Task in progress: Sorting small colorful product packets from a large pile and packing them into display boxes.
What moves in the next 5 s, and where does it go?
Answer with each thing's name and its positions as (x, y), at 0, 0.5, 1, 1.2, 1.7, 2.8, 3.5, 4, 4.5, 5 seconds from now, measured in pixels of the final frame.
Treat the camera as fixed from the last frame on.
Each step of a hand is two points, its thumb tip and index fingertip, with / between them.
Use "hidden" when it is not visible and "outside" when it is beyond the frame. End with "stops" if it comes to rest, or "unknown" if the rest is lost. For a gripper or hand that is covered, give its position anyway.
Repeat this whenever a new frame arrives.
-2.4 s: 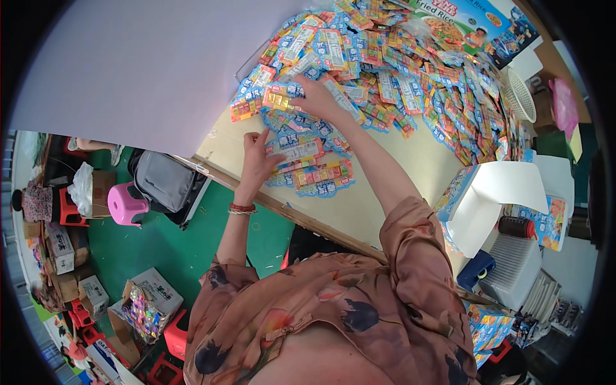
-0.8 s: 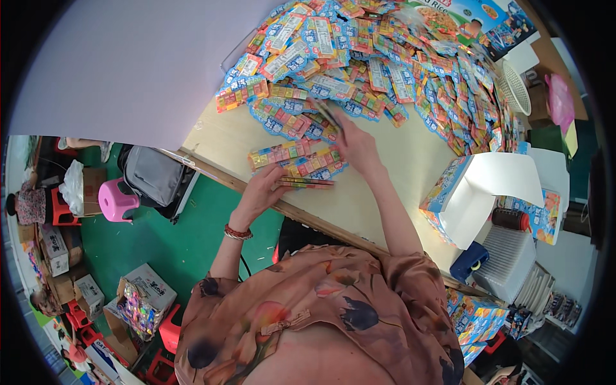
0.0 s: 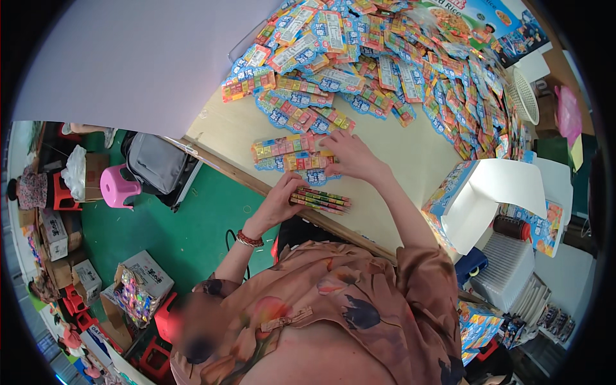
stack of colorful candy packets: (321, 199) (321, 200) (320, 177) (325, 159) (340, 170) (328, 175) (329, 175) (330, 175) (328, 177) (304, 164)
left hand: (304, 206)/(309, 183) (305, 209)/(306, 187) (314, 195)/(300, 172) (322, 183)/(307, 162) (327, 192)/(321, 156) (319, 191)/(301, 135) (318, 192)/(312, 149) (319, 192)/(313, 147) (317, 191)/(313, 159) (294, 181)/(285, 151)
right hand: (329, 168)/(325, 145) (295, 155)/(289, 132) (339, 140)/(342, 123) (347, 152)/(349, 137) (368, 187)/(360, 174) (363, 166)/(349, 153) (362, 163)/(346, 159) (362, 161)/(347, 159) (359, 162)/(347, 165) (252, 94)/(253, 72)

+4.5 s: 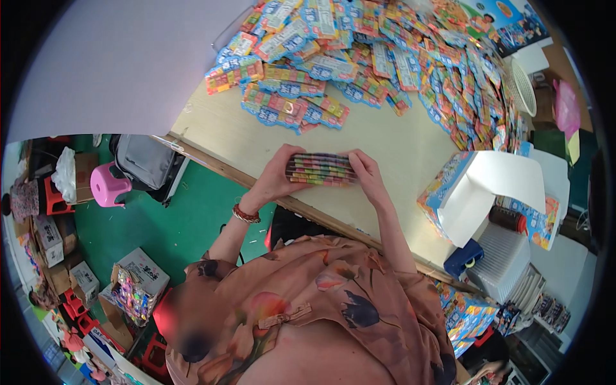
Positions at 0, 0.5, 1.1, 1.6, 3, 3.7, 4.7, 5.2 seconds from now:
stack of colorful candy packets: (321, 169) (295, 157) (298, 158) (299, 156) (303, 167) (301, 169) (308, 173) (311, 170)
multicolored candy packet: (234, 74) (226, 78) (280, 114) hidden hidden hidden hidden hidden
left hand: (310, 184)/(304, 152) (285, 175)/(274, 144) (290, 173)/(279, 141) (290, 177)/(283, 145) (292, 186)/(289, 147) (295, 186)/(283, 137) (288, 196)/(293, 154) (299, 196)/(279, 129)
right hand: (353, 154)/(339, 156) (238, 86)/(238, 62) (295, 105)/(296, 103) (355, 75)/(339, 59) (260, 119)/(255, 110) (277, 139)/(264, 124) (309, 100)/(300, 87) (353, 160)/(336, 153)

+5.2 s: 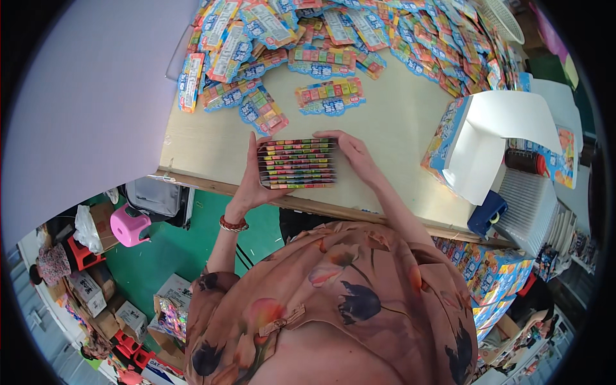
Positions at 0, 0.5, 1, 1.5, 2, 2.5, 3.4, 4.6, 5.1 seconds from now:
stack of colorful candy packets: (297, 163) (360, 160) (360, 159) (360, 159) (360, 158) (358, 160) (501, 182) (474, 166) (464, 150)
open white and blue display box: (469, 144) (469, 144) (469, 144) (469, 144) (469, 144) (469, 144) (469, 144) (469, 144) (449, 143)
left hand: (294, 191)/(253, 132) (342, 183)/(323, 118) (339, 182)/(327, 117) (338, 183)/(331, 117) (340, 182)/(334, 120) (335, 182)/(335, 128) (477, 181)/(511, 149) (445, 166)/(469, 126) (440, 153)/(451, 110)
right hand: (336, 140)/(318, 138) (404, 159)/(394, 127) (412, 153)/(397, 127) (392, 157)/(389, 129) (390, 154)/(393, 132) (370, 191)/(382, 136) (482, 205)/(517, 172) (499, 181)/(497, 158) (469, 175)/(458, 174)

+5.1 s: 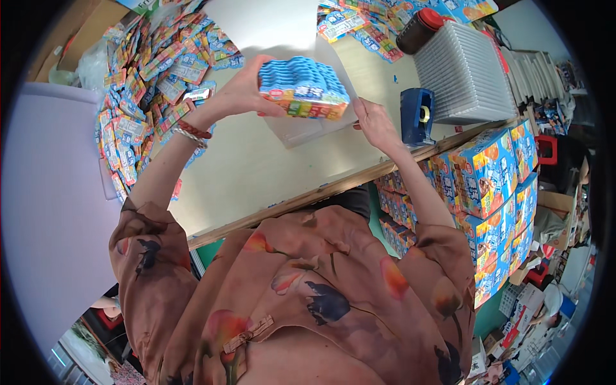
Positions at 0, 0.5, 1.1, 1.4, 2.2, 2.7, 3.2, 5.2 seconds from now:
stack of colorful candy packets: (302, 88) (309, 105) (303, 112) (304, 116) (322, 99) (339, 55) (297, 58) (297, 58)
open white and blue display box: (303, 91) (292, 89) (287, 94) (287, 94) (315, 76) (343, 34) (302, 37) (302, 37)
left hand: (283, 112)/(276, 65) (292, 133)/(283, 85) (293, 131)/(275, 91) (294, 144)/(281, 97) (297, 106)/(296, 74) (324, 84)/(333, 41) (121, 161)/(107, 162) (123, 158)/(118, 158)
right hand: (354, 98)/(351, 106) (347, 97)/(342, 102) (339, 96)/(340, 90) (335, 99)/(337, 93) (361, 81)/(364, 72) (373, 40)/(385, 32) (196, 114)/(188, 100) (151, 129)/(156, 118)

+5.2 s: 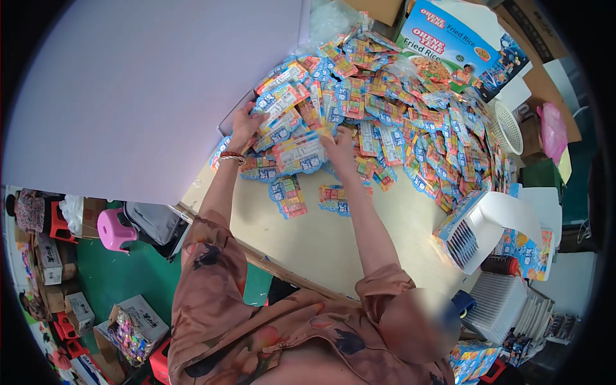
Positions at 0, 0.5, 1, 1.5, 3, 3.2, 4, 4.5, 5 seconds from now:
second stack of colorful candy packets: (301, 152) (293, 139) (267, 153) (315, 214) (321, 231) (327, 236) (296, 214) (314, 215) (308, 224)
left hand: (270, 114)/(264, 106) (281, 163)/(283, 156) (274, 173)/(265, 161) (305, 230)/(302, 210) (307, 263)/(306, 223) (312, 262)/(312, 227) (304, 237)/(275, 215) (312, 246)/(289, 211) (312, 244)/(291, 211)
right hand: (322, 136)/(332, 134) (311, 152)/(315, 154) (295, 148)/(302, 148) (301, 96)/(312, 85) (341, 230)/(345, 227) (347, 234)/(351, 229) (335, 166)/(338, 168) (327, 232)/(330, 241) (235, 156)/(237, 128)

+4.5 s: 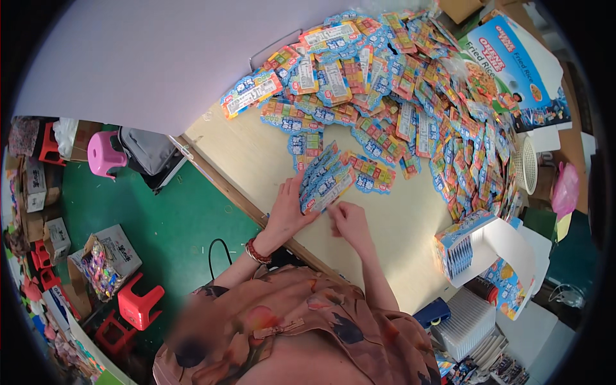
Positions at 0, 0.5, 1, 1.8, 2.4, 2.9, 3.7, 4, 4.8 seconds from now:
second stack of colorful candy packets: (326, 181) (318, 188) (327, 182) (329, 185) (331, 186) (331, 184) (330, 181) (331, 179) (342, 185)
blue candy packet with white label: (251, 93) (243, 95) (268, 117) hidden hidden hidden hidden hidden hidden
left hand: (316, 213)/(301, 169) (316, 211)/(302, 170) (316, 211)/(305, 170) (322, 217)/(304, 173) (322, 217)/(304, 173) (323, 216)/(304, 172) (324, 213)/(304, 169) (325, 211)/(305, 168) (342, 212)/(316, 166)
right hand: (334, 202)/(335, 212) (254, 96)/(263, 67) (279, 117)/(281, 100) (350, 73)/(357, 57) (361, 76)/(344, 66) (356, 84)/(351, 86) (339, 96)/(334, 77) (339, 93)/(332, 80) (328, 229)/(342, 214)

